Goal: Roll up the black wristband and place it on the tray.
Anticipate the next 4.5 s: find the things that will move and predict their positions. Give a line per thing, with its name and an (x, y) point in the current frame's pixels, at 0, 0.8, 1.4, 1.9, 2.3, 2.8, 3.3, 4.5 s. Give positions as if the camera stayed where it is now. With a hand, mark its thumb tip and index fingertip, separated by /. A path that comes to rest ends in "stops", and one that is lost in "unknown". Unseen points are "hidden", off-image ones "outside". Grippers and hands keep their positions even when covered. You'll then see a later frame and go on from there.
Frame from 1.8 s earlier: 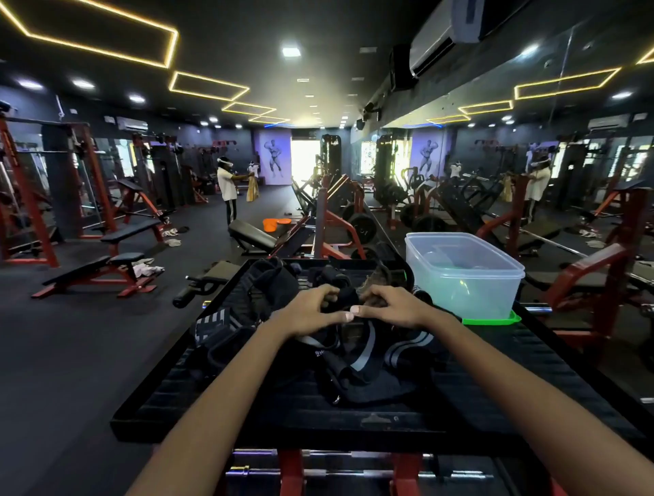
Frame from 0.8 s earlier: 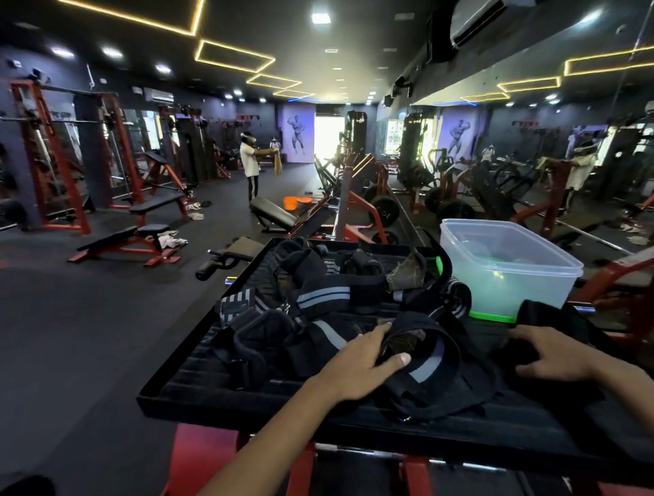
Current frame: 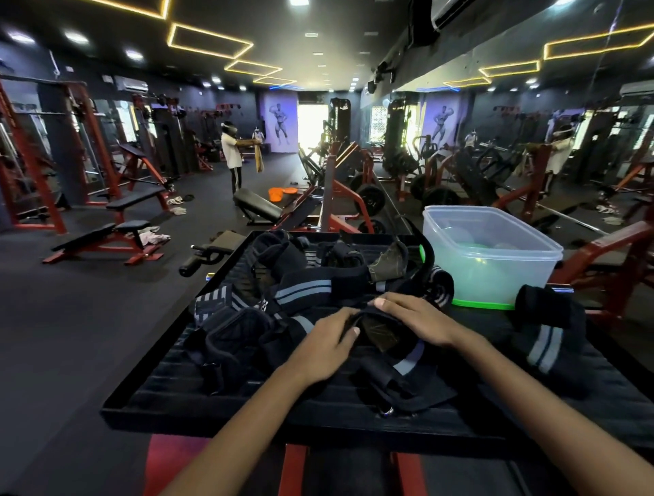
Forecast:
black wristband with two grey stripes: (547, 343) (551, 342) (431, 292) (376, 291) (388, 273) hidden hidden (415, 327)
black wristband with two grey stripes: (312, 288) (312, 288) (333, 285) (338, 281) (333, 243) (336, 248) (327, 242) (416, 132)
black ankle strap with grey stripe and metal ring: (399, 363) (423, 363) (412, 373) stops
left hand: (357, 326)/(364, 312) (396, 324)/(398, 316) (320, 279)/(314, 257) (332, 265)/(329, 263) (333, 209)/(338, 215) (342, 213)/(351, 218) (306, 334)/(304, 307) (367, 271)/(375, 274)
right hand: (374, 304)/(367, 314) (518, 369)/(508, 326) (459, 283)/(445, 258) (396, 315)/(386, 299) (404, 310)/(406, 296) (337, 249)/(334, 245) (352, 219)/(355, 211) (447, 71)/(436, 63)

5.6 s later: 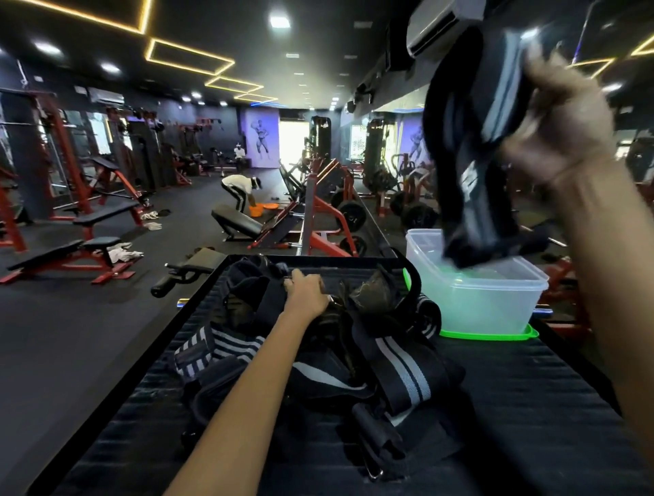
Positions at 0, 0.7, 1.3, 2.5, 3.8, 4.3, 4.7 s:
black wristband with two grey stripes: (404, 366) (397, 364) (390, 312) (391, 266) (434, 302) (437, 300) (435, 288)
black wristband with two grey stripes: (480, 138) (434, 260) (559, 440) stops
left hand: (329, 295)/(322, 289) (371, 321)/(362, 300) (362, 262)/(353, 228) (370, 215)/(334, 182) (388, 290)/(392, 298) (420, 370)/(401, 336) (364, 362)/(346, 331)
right hand: (509, 56)/(489, 52) (428, 248)/(417, 249) (452, 313)/(443, 322) (412, 314)/(393, 295) (434, 303)/(427, 285) (439, 288)/(431, 277) (435, 272)/(425, 261)

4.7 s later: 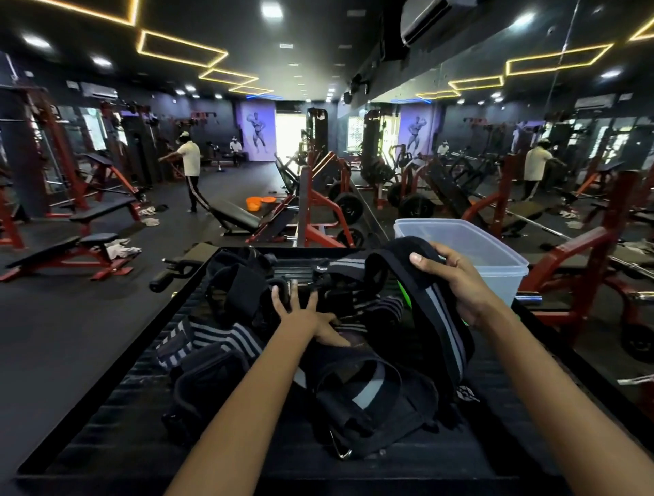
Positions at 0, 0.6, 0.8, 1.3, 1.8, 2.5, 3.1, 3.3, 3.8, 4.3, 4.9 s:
black wristband with two grey stripes: (414, 274) (404, 296) (402, 291) (398, 318) (405, 319) (403, 290) (397, 326) (403, 336) (388, 335) (389, 349) (363, 335)
black ankle strap with grey stripe and metal ring: (370, 399) (389, 410) (404, 409) (338, 404) (321, 401) (302, 374) stops
left hand: (347, 348)/(332, 319) (413, 351)/(404, 324) (429, 365)/(426, 326) (367, 355)/(353, 326) (337, 351)/(328, 321) (355, 307)/(356, 284) (328, 297)/(312, 291) (343, 291)/(330, 274) (370, 304)/(357, 285) (372, 326)/(362, 321) (343, 333)/(344, 329)
right hand: (411, 258)/(404, 248) (407, 278)/(404, 276) (406, 273)/(402, 272) (401, 312)/(404, 316) (418, 304)/(426, 311) (426, 275)/(427, 285) (394, 299)/(412, 307) (404, 320)/(420, 331) (390, 311)/(409, 318) (388, 339)/(409, 326) (391, 337)/(390, 324)

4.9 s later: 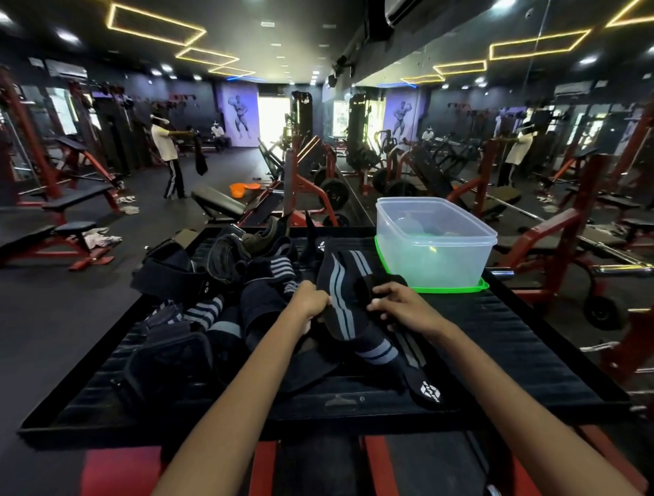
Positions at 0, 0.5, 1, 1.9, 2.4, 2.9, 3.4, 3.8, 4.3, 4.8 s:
black wristband with two grey stripes: (345, 302) (356, 270) (354, 287) (357, 306) (355, 307) (354, 313) (355, 310) (355, 313) (355, 311) (348, 310)
left hand: (327, 301)/(328, 297) (350, 259)/(337, 249) (371, 337)/(373, 328) (357, 323)/(352, 318) (362, 330)/(369, 308) (357, 327)/(360, 319) (362, 330)/(357, 315) (357, 321)/(357, 318) (352, 316)/(349, 311) (346, 309)/(348, 302)
right hand: (371, 302)/(370, 291) (370, 314)/(365, 304) (368, 311)/(383, 297) (365, 321)/(374, 306) (362, 318)/(366, 337) (363, 330)/(358, 307) (368, 319)/(361, 311) (364, 330)/(360, 311) (366, 326)/(362, 305) (367, 324)/(360, 298)

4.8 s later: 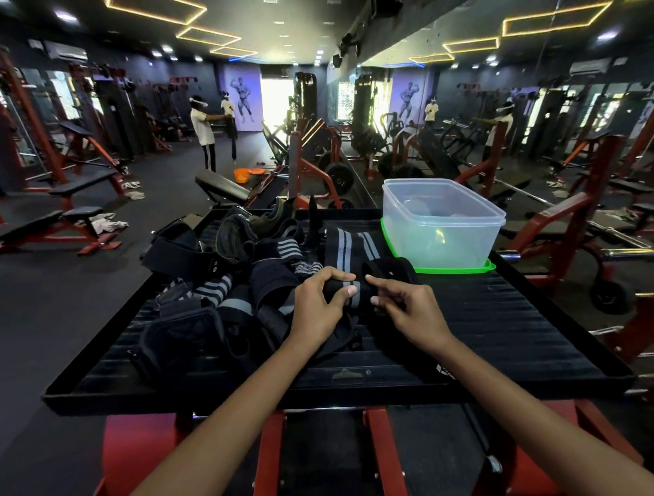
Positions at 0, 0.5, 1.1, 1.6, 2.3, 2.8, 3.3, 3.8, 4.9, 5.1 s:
black wristband with two grey stripes: (355, 288) (361, 291) (362, 289) (365, 290) (363, 288) (366, 289) stops
left hand: (353, 286)/(356, 280) (358, 290)/(358, 285) (357, 287)/(354, 284) (364, 292)/(360, 286) (361, 290)/(353, 290) (366, 293)/(362, 288) (360, 289)/(355, 291) (358, 290)/(360, 280) (363, 295)/(363, 280) (365, 297)/(361, 280)

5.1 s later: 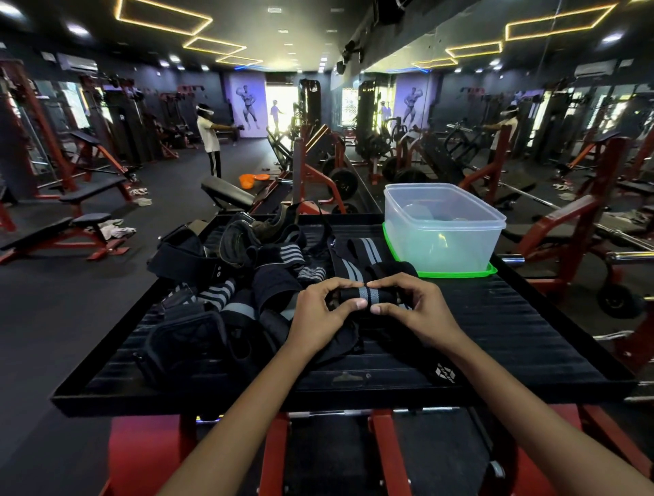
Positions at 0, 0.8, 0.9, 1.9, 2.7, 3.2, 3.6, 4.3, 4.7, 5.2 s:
black wristband with two grey stripes: (368, 297) (370, 297) (369, 298) (365, 287) (370, 295) (370, 295) (372, 296) (370, 295) (371, 298) (360, 314)
left hand: (364, 301)/(361, 284) (366, 305)/(362, 284) (367, 303)/(362, 284) (350, 301)/(340, 261) (367, 302)/(367, 280) (368, 304)/(368, 281) (368, 300)/(366, 275) (369, 310)/(364, 281) (371, 314)/(368, 282) (366, 321)/(356, 300)
right hand: (372, 308)/(370, 285) (372, 309)/(370, 285) (371, 311)/(370, 285) (378, 295)/(383, 262) (375, 299)/(377, 283) (375, 299)/(376, 282) (376, 301)/(376, 279) (373, 305)/(373, 282) (372, 310)/(371, 289) (375, 284)/(365, 275)

